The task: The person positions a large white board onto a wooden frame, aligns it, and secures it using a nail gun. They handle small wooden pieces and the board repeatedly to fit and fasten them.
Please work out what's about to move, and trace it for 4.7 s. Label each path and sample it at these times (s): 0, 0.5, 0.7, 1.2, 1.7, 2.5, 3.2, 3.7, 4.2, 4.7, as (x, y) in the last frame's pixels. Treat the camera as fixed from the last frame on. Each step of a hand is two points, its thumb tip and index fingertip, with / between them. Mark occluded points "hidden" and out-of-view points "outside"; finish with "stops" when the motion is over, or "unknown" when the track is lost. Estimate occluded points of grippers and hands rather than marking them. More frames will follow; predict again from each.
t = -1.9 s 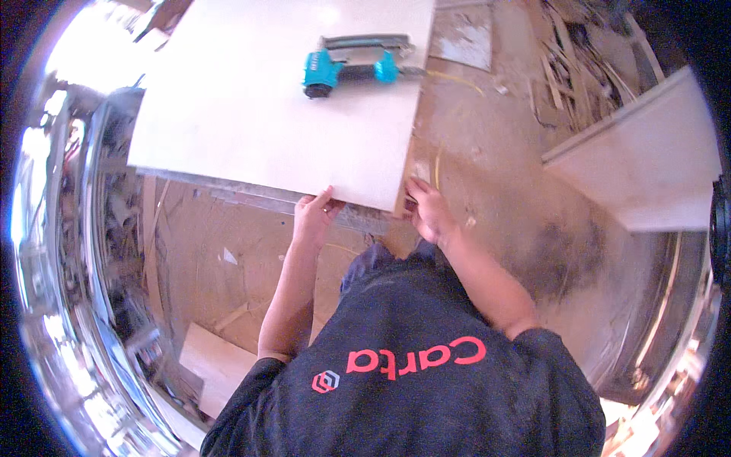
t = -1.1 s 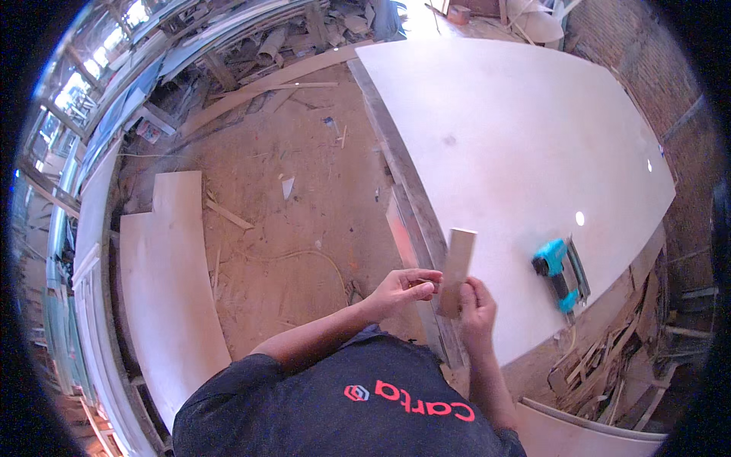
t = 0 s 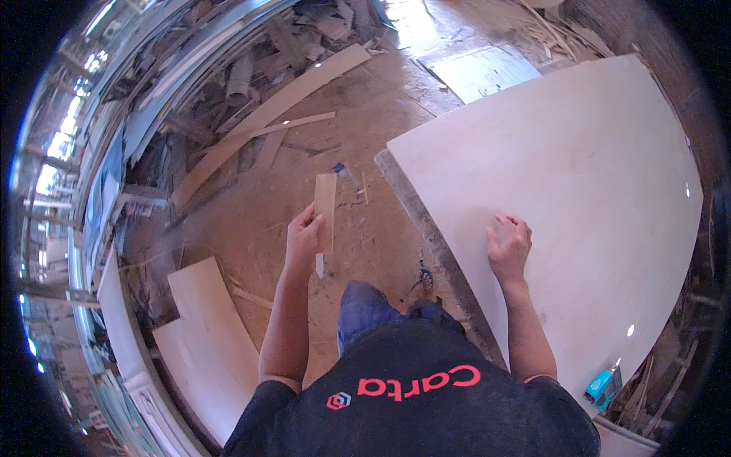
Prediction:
small flat wooden strip: (326, 213) (414, 135) (413, 149) (411, 156) hidden hidden (411, 122) (544, 326) (518, 419) (522, 436)
left hand: (324, 218)/(325, 202) (403, 137)/(409, 129) (418, 143)/(425, 144) (424, 146)/(429, 154) (429, 151)/(431, 158) (408, 138)/(413, 149) (417, 123)/(421, 122) (541, 323)/(548, 318) (516, 421)/(523, 413) (520, 439)/(524, 431)
right hand: (493, 232)/(501, 218) (496, 223)/(506, 217) (501, 226)/(513, 222) (506, 229)/(515, 226) (508, 232)/(518, 228) (493, 223)/(503, 222) (478, 288)/(487, 286) (522, 396)/(527, 396) (585, 420)/(592, 417) (592, 385)/(600, 382)

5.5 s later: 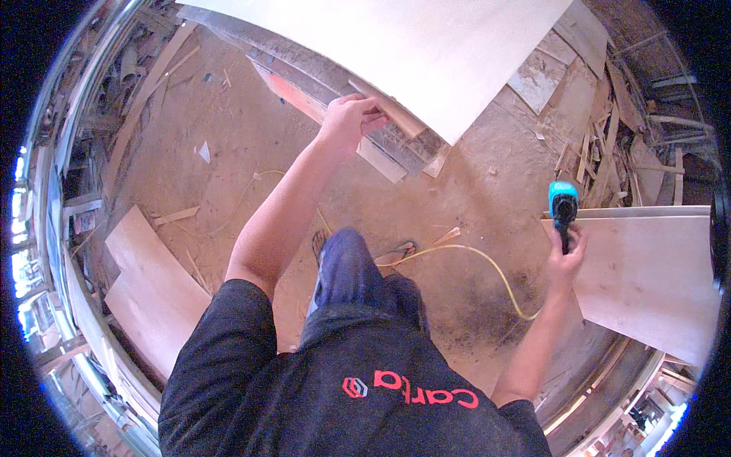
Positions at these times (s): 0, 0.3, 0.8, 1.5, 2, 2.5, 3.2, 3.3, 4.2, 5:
teal pneumatic nail gun: (563, 213) (524, 265) (476, 295) (507, 113) (497, 115) (502, 116) (502, 117) (501, 117) (519, 158) (516, 132)
small flat wooden strip: (388, 107) (394, 100) (399, 92) (406, 117) hidden hidden hidden hidden hidden hidden
left hand: (373, 98)/(380, 98) (383, 90)/(393, 88) (396, 80)/(400, 82) (391, 76)/(396, 72) (396, 78)/(400, 77) (398, 78)/(405, 74) (398, 78)/(402, 75) (398, 79)/(402, 76) (418, 84)/(402, 78) (423, 73)/(417, 74)
right hand: (554, 232)/(568, 227) (515, 280)/(530, 275) (476, 292)/(487, 289) (471, 95)/(471, 125) (470, 99)/(467, 116) (473, 101)/(467, 117) (472, 102)/(469, 116) (470, 103)/(466, 118) (511, 148)/(524, 153) (503, 112)/(518, 121)

